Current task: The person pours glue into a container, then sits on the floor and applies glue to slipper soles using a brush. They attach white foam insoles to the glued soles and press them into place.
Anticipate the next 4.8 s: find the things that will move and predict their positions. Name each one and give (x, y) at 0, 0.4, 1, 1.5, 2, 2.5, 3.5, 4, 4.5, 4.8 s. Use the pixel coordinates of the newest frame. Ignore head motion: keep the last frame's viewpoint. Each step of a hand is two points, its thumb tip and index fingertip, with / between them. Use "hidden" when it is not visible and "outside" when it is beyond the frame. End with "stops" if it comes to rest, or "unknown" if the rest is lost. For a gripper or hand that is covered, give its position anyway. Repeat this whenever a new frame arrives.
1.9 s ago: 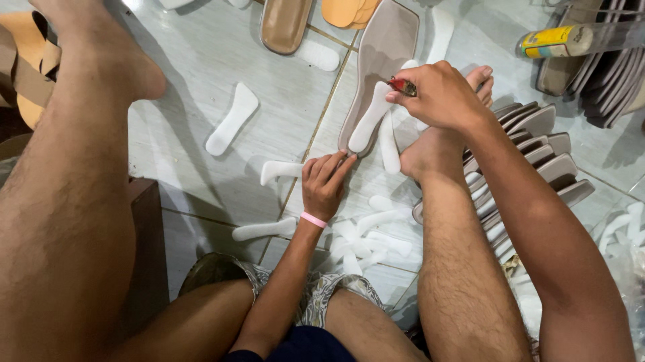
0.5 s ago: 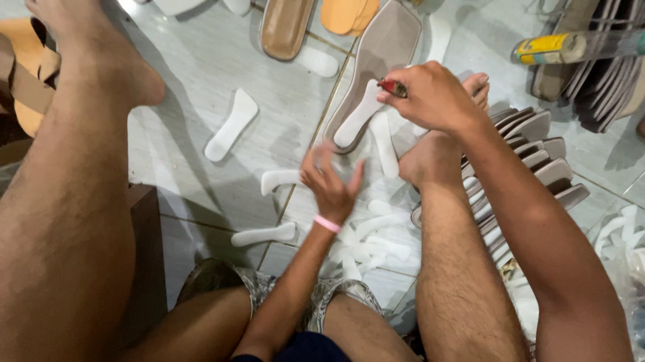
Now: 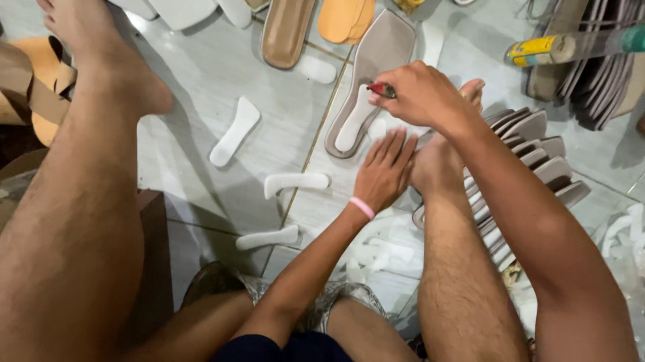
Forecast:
red-handled glue brush: (382, 89) (386, 97) (387, 99) (397, 100) (390, 99) (387, 99) (385, 92) (385, 90) stops
left hand: (410, 163)/(413, 135) (392, 214)/(399, 192) (354, 161)/(329, 135) (353, 167)/(329, 146) (341, 169)/(345, 154) stops

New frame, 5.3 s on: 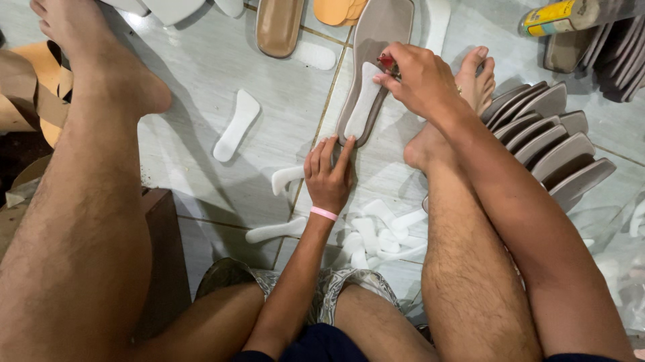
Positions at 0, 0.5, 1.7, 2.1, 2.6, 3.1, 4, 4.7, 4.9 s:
red-handled glue brush: (389, 64) (392, 61) (386, 64) (387, 62) (385, 60) (385, 56) (385, 48) (371, 47) (367, 47)
taupe slipper sole: (374, 62) (375, 64) (373, 65) (373, 63) (372, 62) (371, 64) (370, 63) (354, 72) (340, 55)
white foam pad: (363, 102) (363, 102) (362, 103) (362, 102) (362, 101) (360, 101) (359, 98) (353, 97) (317, 88)
left hand: (345, 156)/(352, 138) (344, 156)/(339, 138) (353, 158)/(355, 136) (352, 158)/(355, 135) (353, 157)/(355, 133) (351, 154)/(352, 133) (352, 127)/(338, 108) (342, 125)/(322, 115) (333, 122)/(314, 116)
right hand: (376, 79)/(388, 61) (382, 75)/(389, 56) (374, 94)/(384, 62) (376, 85)/(384, 61) (374, 88)/(384, 60) (375, 76)/(386, 59) (370, 75)/(387, 55) (357, 65)/(346, 36) (307, 30)/(310, 28)

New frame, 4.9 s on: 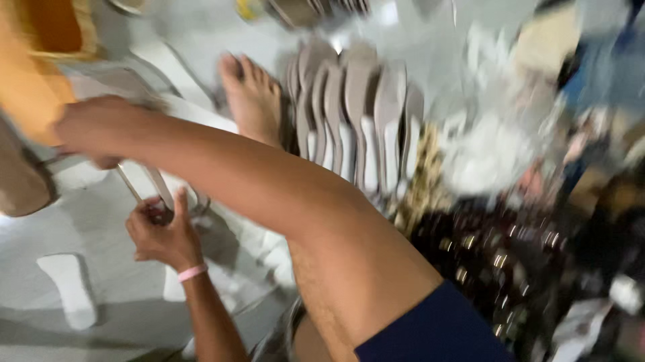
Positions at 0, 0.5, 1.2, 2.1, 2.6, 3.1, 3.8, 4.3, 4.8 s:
red-handled glue brush: (140, 123) (128, 131) (161, 132) (161, 136) (160, 136) (161, 135) (165, 135) stops
taupe slipper sole: (136, 141) (147, 142) stops
white foam pad: (143, 181) (164, 176) stops
left hand: (187, 193)/(166, 201) outside outside outside outside outside outside outside outside
right hand: (81, 148)/(84, 144) (147, 138)/(128, 133) (163, 141)/(159, 129) (163, 143)/(160, 132) (165, 145)/(159, 132) (167, 144)/(162, 132) stops

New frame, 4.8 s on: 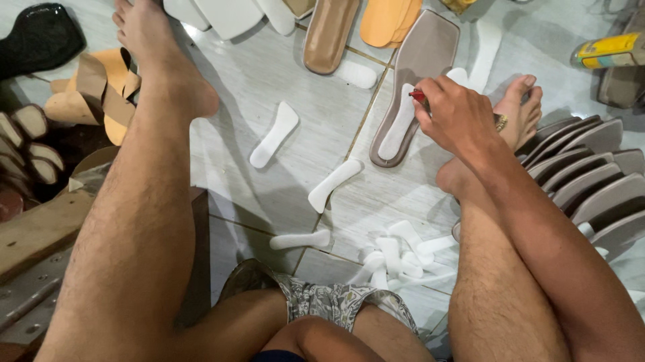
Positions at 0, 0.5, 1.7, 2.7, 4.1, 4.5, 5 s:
red-handled glue brush: (418, 96) (419, 97) (419, 98) (422, 96) (560, 190) (633, 253) (628, 277)
taupe slipper sole: (412, 88) (412, 88) (412, 88) (412, 88) (617, 136) outside outside
white foam pad: (398, 124) (398, 124) (398, 124) (398, 124) (532, 169) (598, 240) (590, 279)
left hand: outside outside outside outside/(143, 15) (498, 190)/(498, 178) (520, 205)/(513, 166) (354, 92)/(347, 83)
right hand: (416, 103)/(422, 92) (415, 105)/(422, 94) (417, 105)/(423, 94) (418, 102)/(424, 89) (540, 180)/(535, 167) (610, 239)/(602, 254) (602, 266)/(624, 281)

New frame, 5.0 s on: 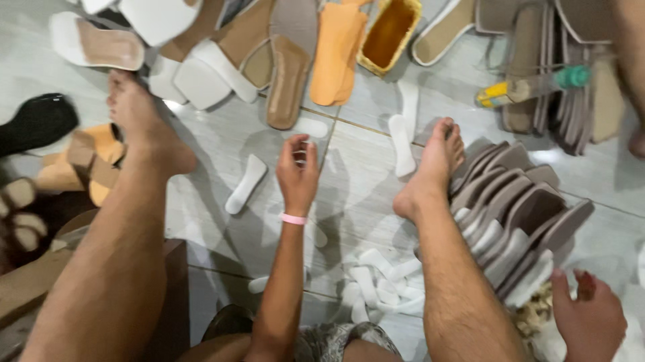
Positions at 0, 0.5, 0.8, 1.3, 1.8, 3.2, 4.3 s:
red-handled glue brush: (584, 284) (631, 149) (547, 100) (578, 106) outside (409, 119) (448, 55)
stack of taupe slipper soles: (564, 101) (564, 101) (562, 76) (577, 75) (610, 115) (273, 170) (272, 179)
left hand: (312, 145)/(306, 138) (337, 167)/(336, 161) (335, 168)/(334, 162) (335, 166)/(334, 161) (335, 167)/(334, 162) (300, 200)/(247, 163) (295, 188)/(247, 155)
right hand: (560, 276)/(583, 288) (580, 156)/(622, 156) (512, 122)/(572, 94) (544, 125)/(589, 109) (454, 119)/(456, 123) (392, 139)/(395, 117) (449, 56)/(451, 49)

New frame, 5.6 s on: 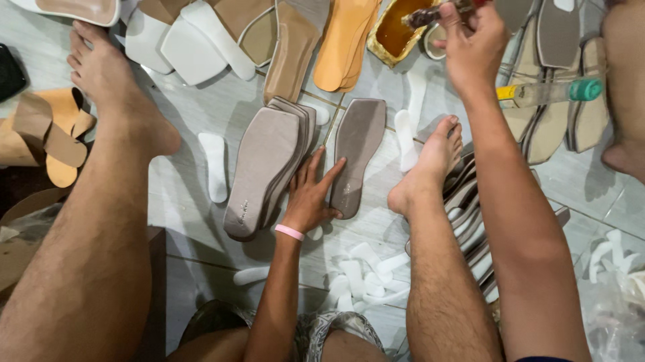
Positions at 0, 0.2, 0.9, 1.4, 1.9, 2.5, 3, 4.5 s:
red-handled glue brush: (443, 12) (456, 13) (423, 95) (403, 146) (376, 134) (369, 144) (370, 182) (371, 135)
taupe slipper sole: (356, 157) (356, 157) (356, 156) (356, 133) stops
left hand: (339, 221)/(343, 161) (340, 221)/(344, 160) (340, 225)/(343, 160) (345, 207)/(338, 140) (346, 208)/(338, 140) stops
right hand: (444, 4)/(450, 1) (456, 8)/(464, 5) (531, 13)/(536, 23) (408, 150)/(406, 136) (373, 139)/(374, 126) (365, 151)/(367, 139) (366, 192)/(364, 180) (364, 138)/(366, 127)

